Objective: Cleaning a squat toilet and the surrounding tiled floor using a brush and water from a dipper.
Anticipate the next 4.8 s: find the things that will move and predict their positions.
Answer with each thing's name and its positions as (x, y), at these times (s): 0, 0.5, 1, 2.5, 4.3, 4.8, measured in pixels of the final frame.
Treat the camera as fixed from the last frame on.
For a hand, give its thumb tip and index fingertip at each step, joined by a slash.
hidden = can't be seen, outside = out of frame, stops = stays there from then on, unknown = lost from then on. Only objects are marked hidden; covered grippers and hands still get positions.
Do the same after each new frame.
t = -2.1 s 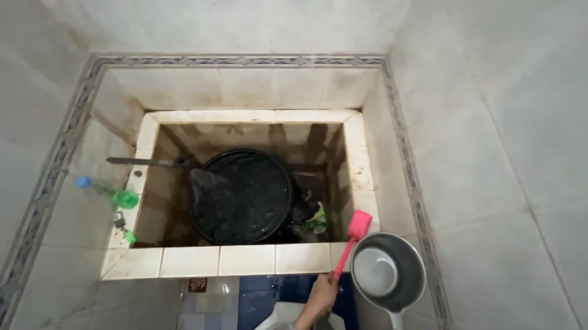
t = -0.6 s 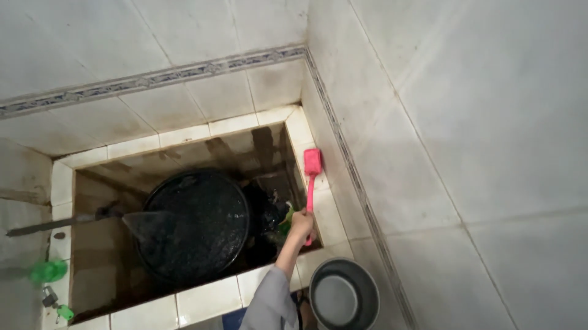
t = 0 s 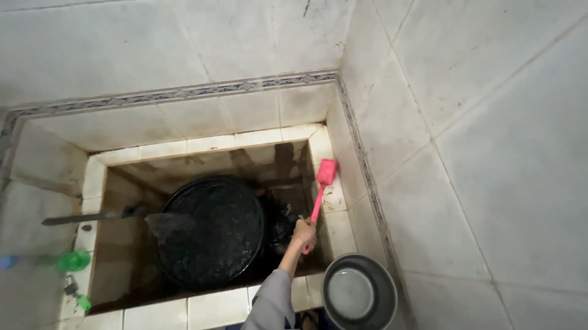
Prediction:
pink long-handled scrub brush: (321, 194) (318, 247) (285, 313) outside outside outside
grey water dipper: hidden (359, 290) (373, 320) outside hidden hidden
left hand: (313, 221)/(314, 223) (309, 274)/(312, 281) outside outside outside outside

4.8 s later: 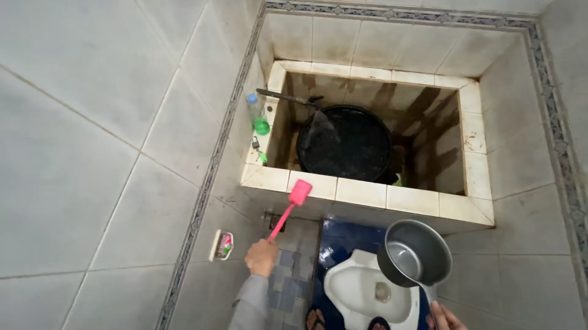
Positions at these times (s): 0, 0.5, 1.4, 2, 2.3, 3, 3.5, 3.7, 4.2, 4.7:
pink long-handled scrub brush: (289, 209) (248, 201) (301, 207) (287, 202) (257, 199) (280, 207) (279, 200) (310, 199) (281, 197) (272, 204)
grey water dipper: hidden (416, 259) (430, 265) (430, 244) (421, 209) (420, 209) (431, 203) (424, 202) (430, 210) (426, 210)
left hand: (271, 239)/(267, 250) (239, 229)/(238, 240) (290, 230)/(289, 247) (270, 238)/(268, 242) (250, 232)/(246, 239) (271, 244)/(266, 230) (276, 237)/(274, 238) (298, 223)/(296, 230) (277, 230)/(276, 232) (264, 234)/(264, 237)

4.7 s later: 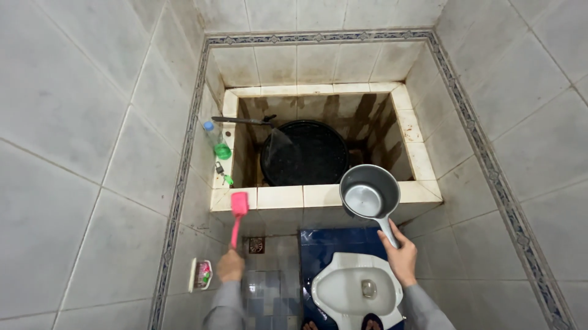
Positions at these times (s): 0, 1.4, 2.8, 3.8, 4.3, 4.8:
pink long-handled scrub brush: (237, 222) (230, 224) (223, 228) hidden hidden hidden
grey water dipper: (369, 193) (364, 197) (361, 197) (326, 161) (322, 173) (321, 157)
left hand: (234, 253)/(235, 257) (231, 256)/(229, 252) (220, 263)/(220, 261) unknown
right hand: (380, 233)/(389, 220) (376, 237)/(384, 223) (370, 234)/(377, 226) (335, 183)/(335, 175) (321, 183)/(328, 184) (335, 176)/(339, 177)

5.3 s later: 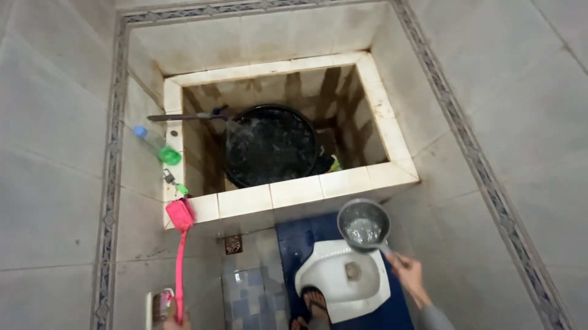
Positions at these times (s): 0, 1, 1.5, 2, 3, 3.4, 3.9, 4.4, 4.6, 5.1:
pink long-handled scrub brush: (181, 252) (214, 298) (242, 329) (241, 329) (245, 317) (251, 317) (240, 293) (206, 249) (200, 246) (193, 244)
grey water dipper: (364, 226) (359, 292) (363, 327) outside outside (375, 323) (388, 248) (403, 190) (402, 179) (408, 167)
left hand: (186, 304)/(173, 292) outside outside outside outside outside outside (199, 303)/(187, 289) (193, 298)/(182, 284) (185, 296)/(175, 283)
right hand: (387, 254)/(389, 251) (376, 315)/(376, 315) outside outside outside outside (396, 264)/(401, 256) (395, 207)/(400, 208) (392, 198)/(397, 199) (396, 202)/(401, 181)

